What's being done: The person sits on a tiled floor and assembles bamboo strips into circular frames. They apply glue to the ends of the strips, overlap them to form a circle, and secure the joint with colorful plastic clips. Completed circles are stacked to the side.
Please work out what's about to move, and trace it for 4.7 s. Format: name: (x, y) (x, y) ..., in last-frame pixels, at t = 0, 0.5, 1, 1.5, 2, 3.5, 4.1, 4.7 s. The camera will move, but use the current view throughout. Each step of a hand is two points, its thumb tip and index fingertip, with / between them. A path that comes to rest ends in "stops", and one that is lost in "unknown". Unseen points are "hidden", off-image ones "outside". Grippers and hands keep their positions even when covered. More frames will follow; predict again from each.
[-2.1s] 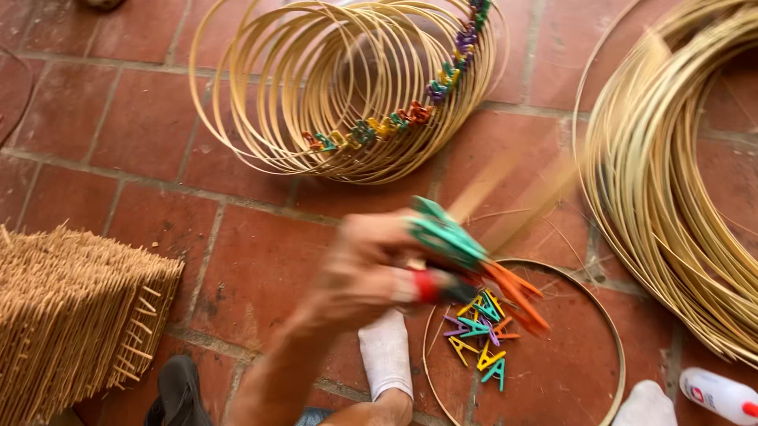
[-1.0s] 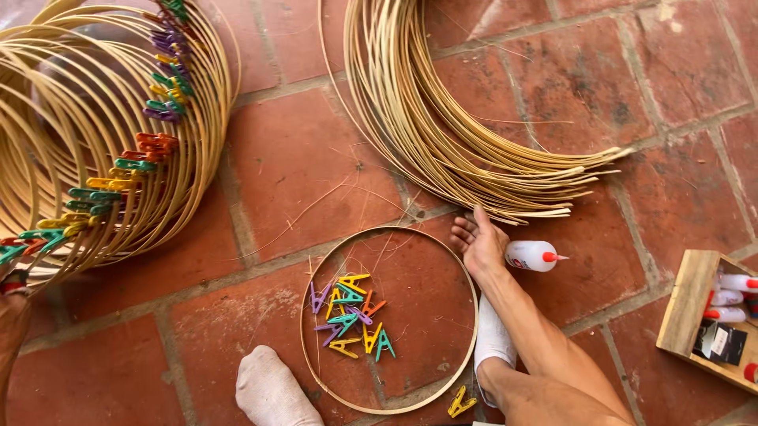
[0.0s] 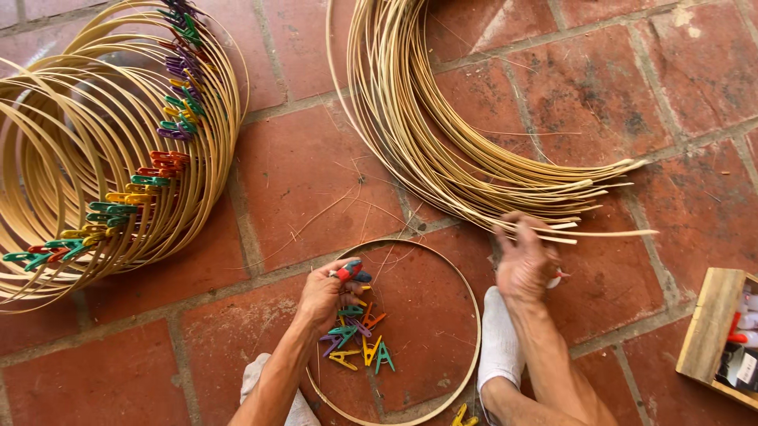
bamboo strip for a hoop: (385, 160) (406, 212) outside outside (329, 400) (380, 364) (381, 358) (396, 379)
bamboo template ring: (391, 334) (391, 334) (391, 334) (391, 334) (382, 314) (381, 346) (377, 345) (377, 312)
left hand: (350, 270)/(358, 259) (309, 254)/(321, 248) (249, 260)/(245, 240) (258, 287)/(251, 253) (228, 272)/(217, 246) (369, 293)/(392, 280) (367, 282)/(387, 269) (328, 361)/(365, 332)
right hand: (522, 224)/(528, 223) (704, 250)/(711, 242) (472, 289)/(469, 262) (460, 279)/(461, 264) (456, 254)/(448, 237) (409, 289)/(409, 286) (408, 279)/(407, 279) (445, 346)/(440, 343)

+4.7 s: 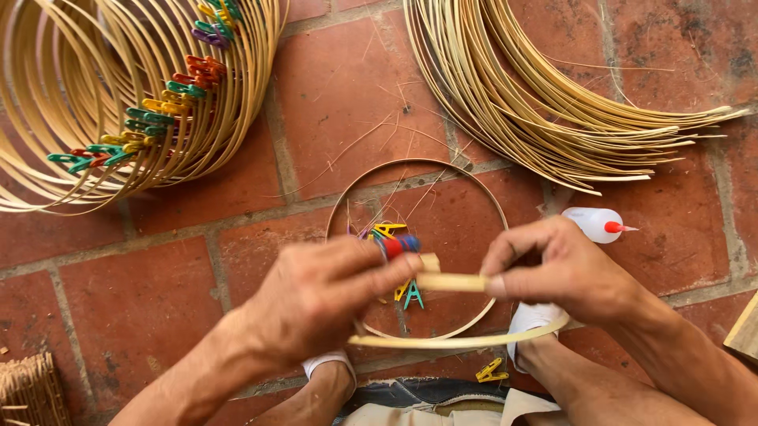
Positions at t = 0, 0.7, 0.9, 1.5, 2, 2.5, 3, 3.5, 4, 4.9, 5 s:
bamboo strip for a hoop: (444, 314) (406, 333) (416, 342) (403, 335) (399, 346) (392, 316) (457, 266) (421, 129) (389, 155) (386, 184) (381, 184)
left hand: (375, 287)/(421, 259) (415, 385)/(450, 330) (405, 378)/(449, 333) (424, 388)/(456, 353) outside/(467, 390) (415, 388)/(440, 338) (424, 357)/(446, 326) (449, 260)/(444, 247) (432, 248)/(429, 235) (424, 280)/(424, 242) (412, 275)/(409, 236)
right hand: (496, 288)/(490, 285) (484, 341)/(489, 343) (484, 348)/(482, 340) (481, 364)/(485, 364) (494, 391)/(504, 387) (510, 352)/(511, 358) (484, 348)/(496, 336) (438, 229)/(430, 202) (439, 264)/(464, 278) (571, 253)/(602, 238) (567, 234)/(600, 221)

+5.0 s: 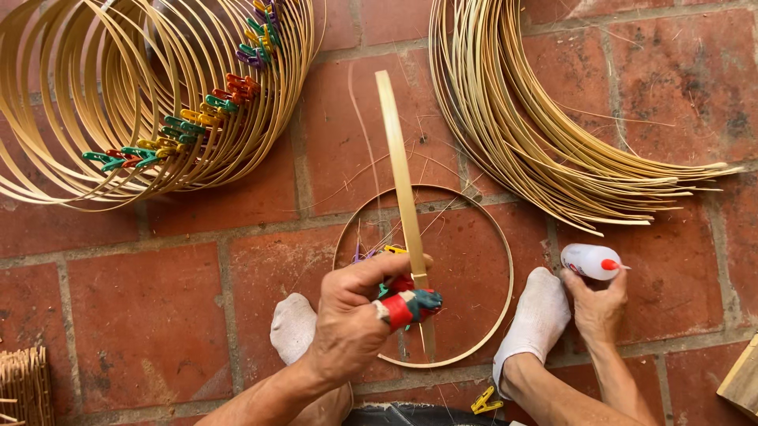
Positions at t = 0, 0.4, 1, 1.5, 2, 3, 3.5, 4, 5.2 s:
bamboo strip for a hoop: (405, 213) (404, 212) (400, 212) (404, 216) (389, 214) (387, 247) (386, 226) (383, 217) (350, 210)
white glue bottle with red nozzle: (590, 262) (568, 270) (534, 319) (559, 326) (561, 257) (561, 235) stops
yellow plastic clip: (487, 401) (487, 401) (487, 401) (487, 401) (487, 401) (474, 411) (540, 341) (330, 321) (352, 315)
left hand: (428, 300)/(427, 263) (436, 329)/(437, 288) (441, 330)/(444, 286) (446, 332)/(449, 290) (422, 336)/(425, 289) (396, 347)/(405, 306) (402, 342)/(412, 307) (392, 337)/(407, 303) (340, 340)/(353, 296)
right hand: (568, 273)/(599, 263) (563, 298)/(607, 245) (561, 360)/(551, 286) (527, 349)/(534, 300) (557, 286)/(585, 223) (511, 338)/(518, 327) (572, 357)/(554, 325) (439, 345)/(414, 310) (418, 262)/(414, 253)

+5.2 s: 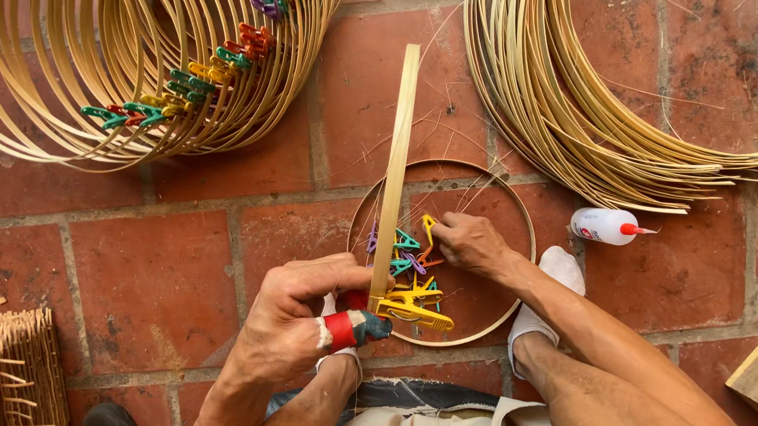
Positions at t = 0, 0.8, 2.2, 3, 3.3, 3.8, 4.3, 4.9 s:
bamboo strip for a hoop: (394, 189) (449, 201) (430, 176) (442, 251) (436, 247) (436, 254) (434, 249) hidden
yellow plastic clip: (415, 314) (452, 338) (399, 302) (446, 366) (445, 367) (455, 369) (445, 370) (69, 124)
yellow plastic clip: (430, 227) (337, 246) (332, 247) (379, 311) (394, 305) (382, 306) (393, 302) outside
left hand: (381, 330)/(395, 284) (429, 340)/(438, 263) (371, 312)/(384, 299) (423, 375)/(424, 355) (416, 371)/(412, 352) (419, 375)/(406, 356) (411, 371)/(417, 348) outside
right hand: (440, 243)/(436, 233) (395, 297)/(384, 269) (414, 252)/(390, 224) (403, 308)/(384, 262) (464, 296)/(428, 182) (408, 341)/(385, 288) (443, 325)/(406, 216) (543, 212)/(540, 196)

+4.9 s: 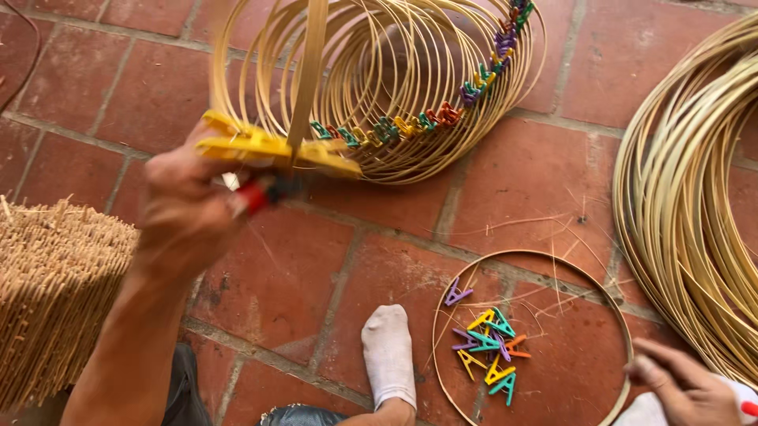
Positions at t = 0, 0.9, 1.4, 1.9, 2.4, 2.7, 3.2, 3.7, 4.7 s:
bamboo strip for a hoop: (270, 65) (387, 120) (480, 181) stops
white glue bottle with red nozzle: outside outside outside outside outside outside outside (697, 419) (630, 322)
bamboo template ring: (532, 346) (526, 370) (541, 382) stops
left hand: (263, 180)/(267, 165) (294, 153)/(299, 144) (362, 289)/(368, 287) (422, 325)/(428, 327) (439, 334)/(449, 333) (434, 334)/(443, 333) (425, 339)/(436, 335) (419, 334)/(430, 330) (407, 338)/(420, 318)
right hand: (641, 368)/(642, 349) (597, 401)/(585, 391) outside outside (669, 334)/(679, 346) (698, 333)/(700, 333) (754, 372)/(748, 375) (652, 404)/(695, 405) (742, 314)/(726, 315)

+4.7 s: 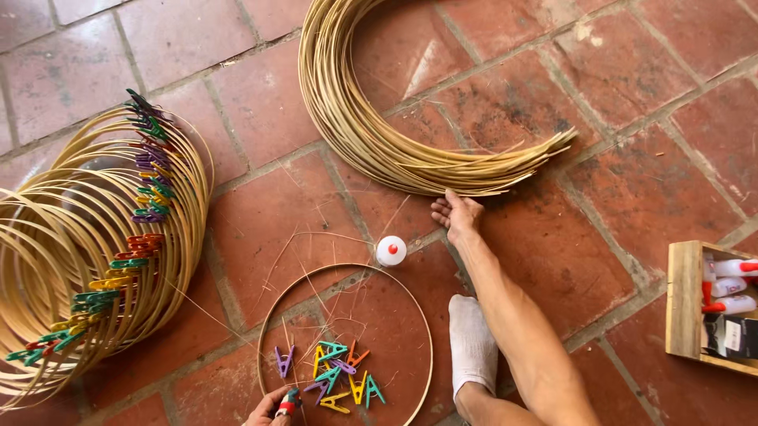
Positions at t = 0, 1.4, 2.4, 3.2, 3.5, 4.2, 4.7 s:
bamboo strip for a hoop: (349, 160) outside outside outside (352, 390) (351, 391) (339, 372)
bamboo template ring: (346, 353) (346, 353) (328, 348) (334, 352) (351, 372) (346, 374) (343, 378)
left hand: (299, 401)/(301, 374) (228, 347)/(219, 332) (232, 342)/(223, 326) (243, 351)/(239, 334) (271, 356)/(275, 341) (335, 329)/(339, 319) (250, 299)/(260, 281)
right hand: (448, 185)/(446, 192) (416, 300)/(415, 279) (404, 287)/(393, 276) (395, 291)/(383, 283) (380, 303)/(360, 295) (363, 319)/(364, 316) (362, 290)/(361, 292)

